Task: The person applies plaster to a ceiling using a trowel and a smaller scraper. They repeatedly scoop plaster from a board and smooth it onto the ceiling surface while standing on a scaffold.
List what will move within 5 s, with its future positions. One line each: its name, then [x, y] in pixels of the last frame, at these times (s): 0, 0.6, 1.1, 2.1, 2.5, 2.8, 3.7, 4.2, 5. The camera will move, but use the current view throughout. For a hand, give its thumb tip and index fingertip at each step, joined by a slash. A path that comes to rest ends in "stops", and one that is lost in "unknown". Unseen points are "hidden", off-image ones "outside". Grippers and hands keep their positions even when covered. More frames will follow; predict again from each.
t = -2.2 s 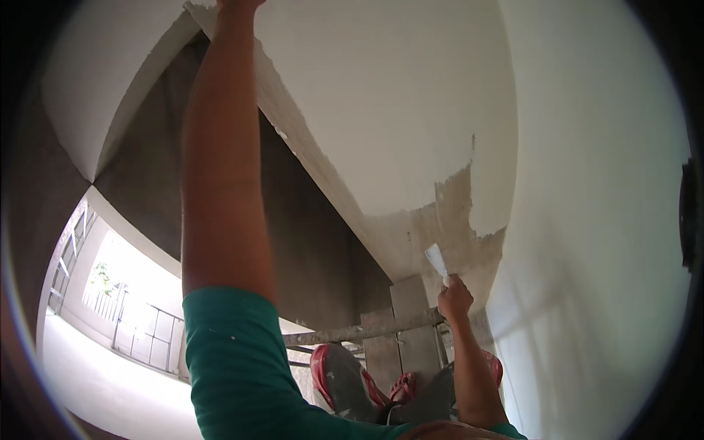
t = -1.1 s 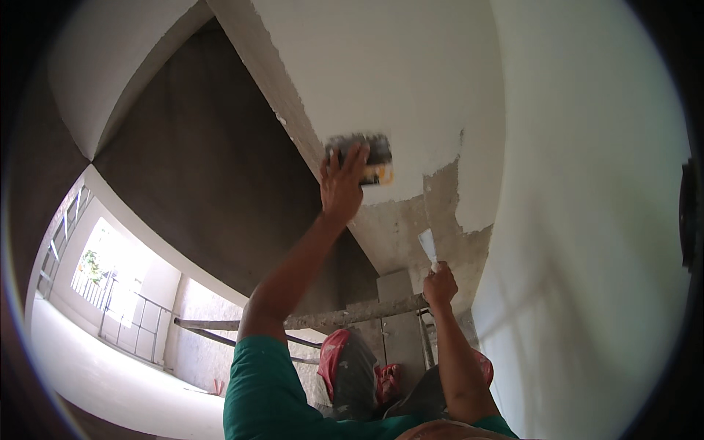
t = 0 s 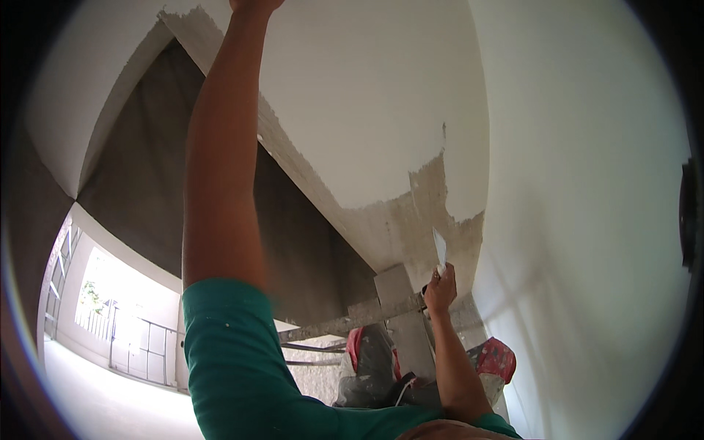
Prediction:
wide plastering trowel with black and orange grip: hidden [277, 27] hidden hidden hidden [365, 176] [357, 187] [353, 193] [352, 250]
small metal scraper with white handle: [441, 249] [441, 250] [441, 249] [439, 250] [441, 248] [438, 248] [437, 248] [438, 247] [426, 241]
left hand: outside [265, 47]/[275, 13] [257, 37]/[261, 5] [261, 30]/outside [312, 85]/[317, 53] [362, 189]/[374, 167] [243, 52]/[245, 19] [349, 207]/[356, 183] [363, 270]/[352, 256]

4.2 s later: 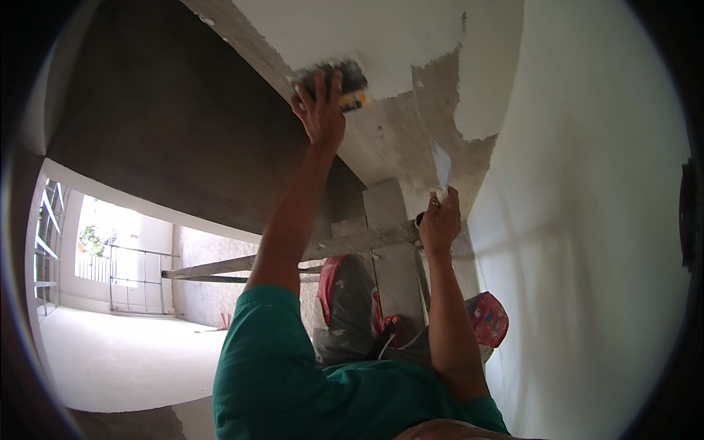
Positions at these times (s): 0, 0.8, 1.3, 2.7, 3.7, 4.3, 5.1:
wide plastering trowel with black and orange grip: [331, 87] [324, 161] [380, 204] hidden outside hidden hidden
small metal scraper with white handle: [442, 167] [428, 157] [422, 187] [427, 188] [460, 241] [496, 349] [507, 349]
left hand: [326, 104]/[336, 74] [338, 188]/[324, 169] [377, 224]/[377, 189] unknown
right hand: [434, 196]/[443, 188] [430, 190]/[445, 180] [435, 221]/[444, 200] [419, 211]/[436, 205] [449, 271]/[464, 268] [477, 371]/[491, 367] [490, 376]/[503, 366]

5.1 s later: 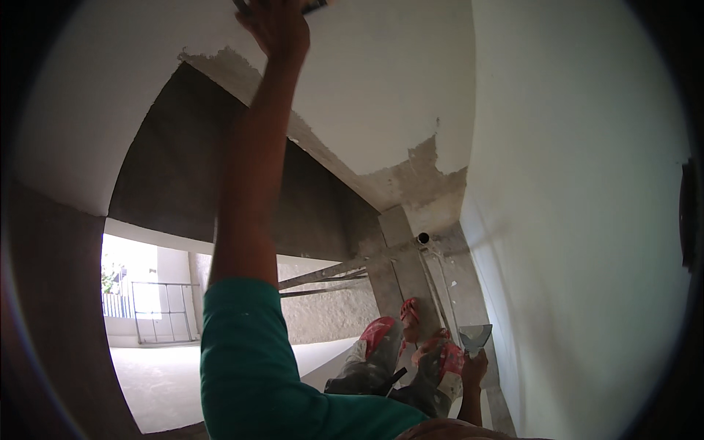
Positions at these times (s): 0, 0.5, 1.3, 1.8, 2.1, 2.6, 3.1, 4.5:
wide plastering trowel with black and orange grip: [282, 4] [211, 17] [340, 289] [310, 344] [333, 303] [336, 260] [374, 251] [428, 350]
small metal scraper with white handle: [475, 338] [479, 340] [485, 353] [478, 374] [459, 391] [452, 386] [443, 404] [462, 437]
left hand: [284, 17]/outside [222, 29]/outside [333, 301]/[337, 290] [311, 348]/[307, 351] [333, 309]/[329, 318] [335, 265]/[328, 276] [371, 266]/[362, 273] [414, 372]/[424, 363]
right hand: [467, 354]/[474, 348] [470, 355]/[479, 351] [474, 369]/[483, 365] [466, 390]/[477, 384] [444, 404]/[457, 400] [433, 398]/[451, 400] [422, 410]/[433, 413] outside

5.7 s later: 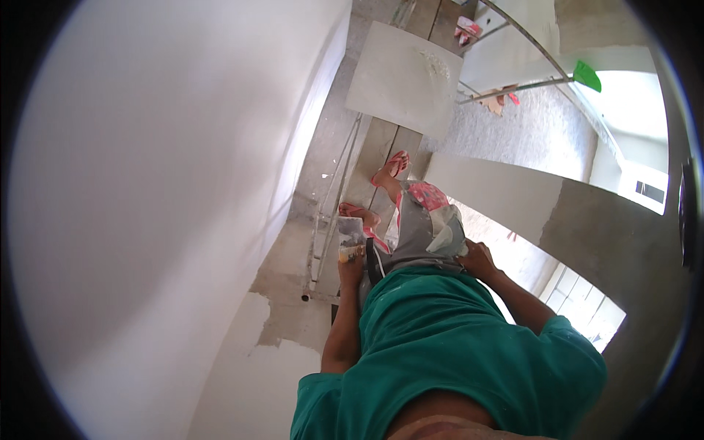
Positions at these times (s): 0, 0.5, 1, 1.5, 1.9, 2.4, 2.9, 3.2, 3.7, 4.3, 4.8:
wide plastering trowel with black and orange grip: [351, 238] [356, 219] [410, 162] [412, 67] [419, 57] [421, 54] [420, 65] [413, 80] [415, 88] [418, 66] [407, 62]
small metal scraper with white handle: [451, 238] [473, 234] [476, 235] [478, 160] [471, 125] [479, 122] [477, 120] stops
left hand: [357, 254]/[358, 258] [363, 233]/[361, 230] [406, 174]/[407, 171] [406, 69]/[412, 66] [413, 55]/[417, 55] [415, 54]/[420, 54] [415, 63]/[419, 64] [408, 83]/[416, 81] [410, 79]/[415, 81] [414, 68]/[418, 68] [402, 66]/[406, 65]
right hand: [450, 265]/[455, 251] [471, 250]/[475, 242] [469, 245]/[471, 238] [470, 163]/[472, 163] [466, 131]/[468, 131] [472, 127]/[473, 130] stops

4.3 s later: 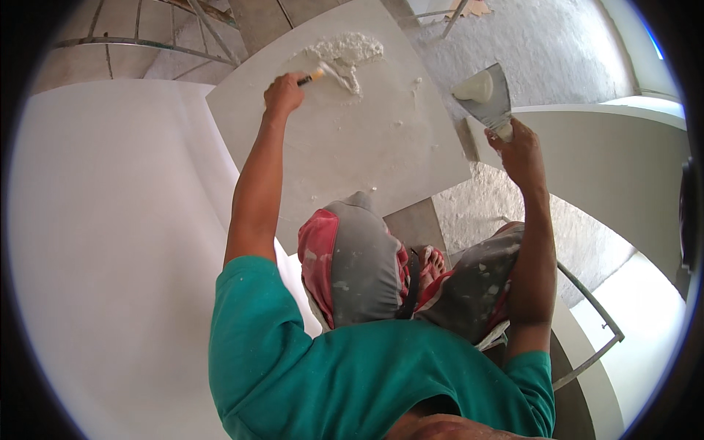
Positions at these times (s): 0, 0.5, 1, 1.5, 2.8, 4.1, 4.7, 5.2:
wide plastering trowel with black and orange grip: [307, 78] [286, 92] [308, 72] [329, 112] [334, 122] [331, 115] [310, 101] [327, 109]
left hand: [304, 89]/[312, 81] [286, 108]/[293, 97] [299, 85]/[303, 78] [329, 119]/[335, 103] [331, 131]/[337, 114] [331, 124]/[337, 107] [302, 113]/[307, 103] [321, 119]/[324, 110]

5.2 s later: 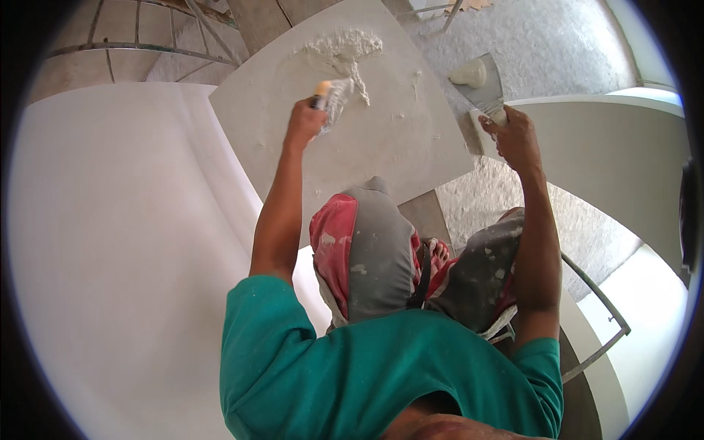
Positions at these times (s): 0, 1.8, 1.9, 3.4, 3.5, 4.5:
wide plastering trowel with black and orange grip: [329, 103] [324, 103] [333, 105] hidden outside outside
small metal scraper with white handle: [481, 87] [567, 288] [568, 298] outside outside outside
right hand: [480, 121]/[491, 124] [548, 314]/[553, 307] [548, 322]/[553, 315] outside outside outside

